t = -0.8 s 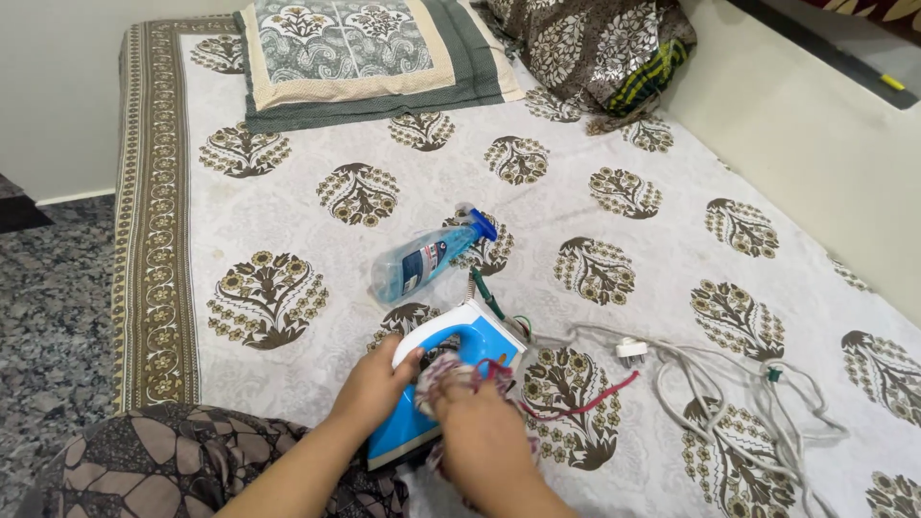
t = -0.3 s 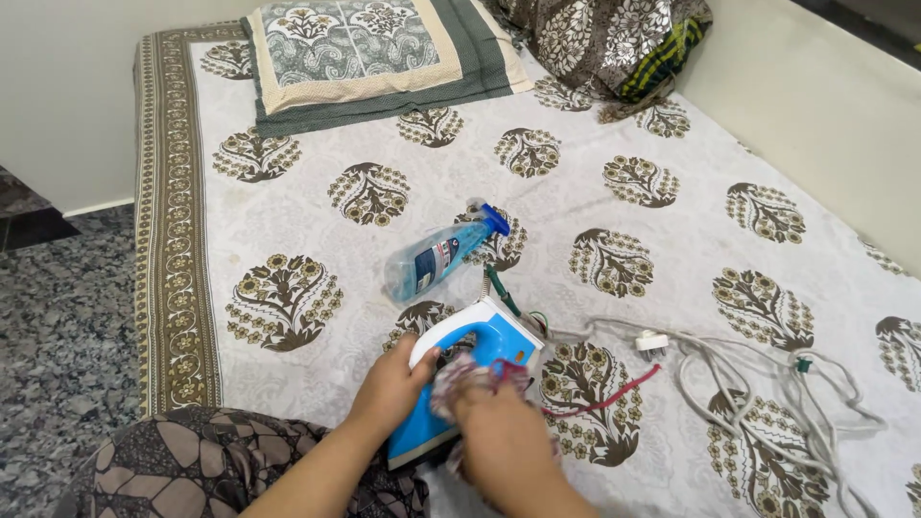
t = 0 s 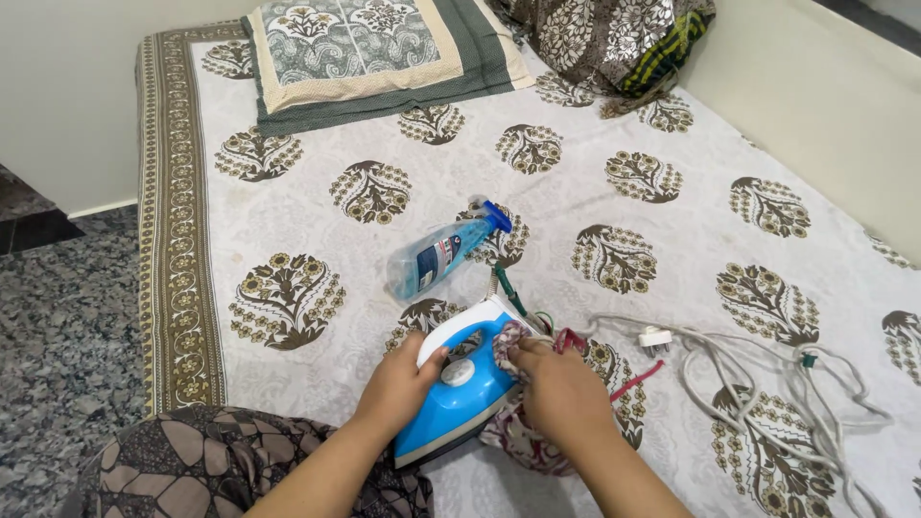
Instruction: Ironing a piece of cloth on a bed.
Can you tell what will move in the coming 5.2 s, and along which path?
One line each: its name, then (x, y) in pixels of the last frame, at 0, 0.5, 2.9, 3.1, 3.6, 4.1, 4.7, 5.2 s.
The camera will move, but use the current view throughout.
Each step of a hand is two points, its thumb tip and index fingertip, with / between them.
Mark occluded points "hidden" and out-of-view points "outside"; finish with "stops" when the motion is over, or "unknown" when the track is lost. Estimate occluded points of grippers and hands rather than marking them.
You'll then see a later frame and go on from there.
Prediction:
maroon patterned rag: (524, 406) (522, 406) (502, 360) (512, 365) stops
blue spray bottle: (443, 252) (443, 252) (349, 263) (328, 300) (299, 371) (268, 358) (256, 258) (266, 242)
left hand: (444, 351)/(426, 354) (445, 351)/(428, 354) (353, 229)/(321, 202) (349, 240)/(346, 177) (416, 420)/(427, 394) (380, 397)/(384, 381) (264, 213)/(231, 185) (283, 238)/(186, 206)
right hand: (529, 387)/(502, 356) (539, 378)/(510, 353) (507, 383)/(493, 369) (534, 392)/(500, 356) (536, 380)/(504, 350) (535, 371)/(506, 346) (533, 377)/(501, 344) (535, 380)/(503, 344)

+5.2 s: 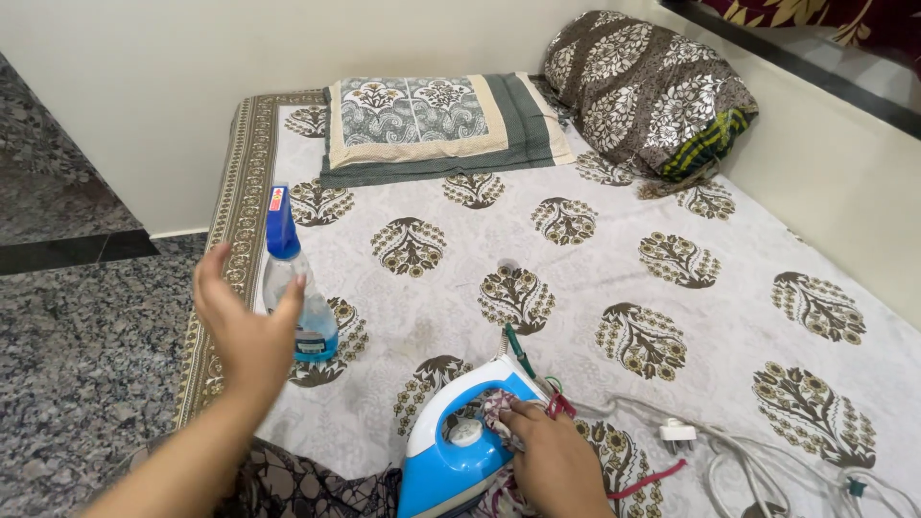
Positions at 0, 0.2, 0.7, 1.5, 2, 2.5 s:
maroon patterned rag: (508, 432) (506, 434) (474, 446) (518, 420) (536, 433) (512, 471)
left hand: (307, 282)/(232, 245) (433, 403)/(413, 374) (439, 421)/(424, 415) (444, 410)/(434, 409) stops
right hand: (528, 454)/(501, 411) (530, 454)/(501, 411) (483, 494)/(458, 447) (521, 460)/(504, 423) (556, 423)/(544, 377) (538, 475)/(518, 441)

